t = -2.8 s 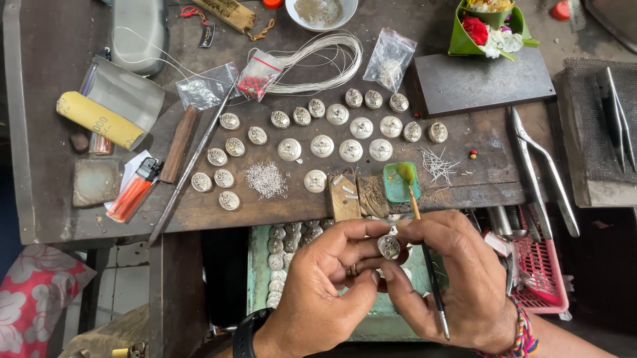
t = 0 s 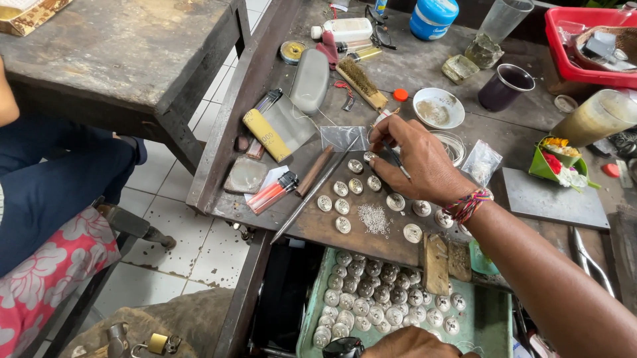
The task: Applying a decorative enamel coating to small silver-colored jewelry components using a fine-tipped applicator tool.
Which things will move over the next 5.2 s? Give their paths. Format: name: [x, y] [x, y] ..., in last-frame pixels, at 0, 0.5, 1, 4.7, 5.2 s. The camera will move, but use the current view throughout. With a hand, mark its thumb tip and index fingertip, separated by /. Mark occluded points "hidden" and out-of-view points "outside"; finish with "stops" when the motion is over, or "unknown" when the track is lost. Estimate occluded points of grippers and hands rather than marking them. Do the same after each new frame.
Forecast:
fine-tipped applicator brush with black handle: [397, 162] [391, 167] [417, 158] hidden hidden
right hand: [375, 162]/[376, 145] [374, 167]/[371, 150] [388, 156]/[392, 138] unknown

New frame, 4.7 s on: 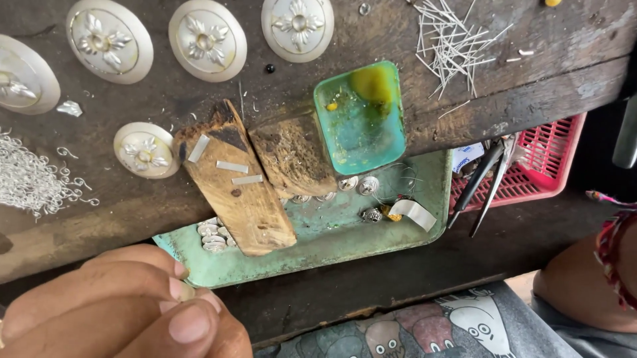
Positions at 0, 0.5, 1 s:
left hand: [241, 255]/[243, 245] [224, 232]/[228, 234] outside

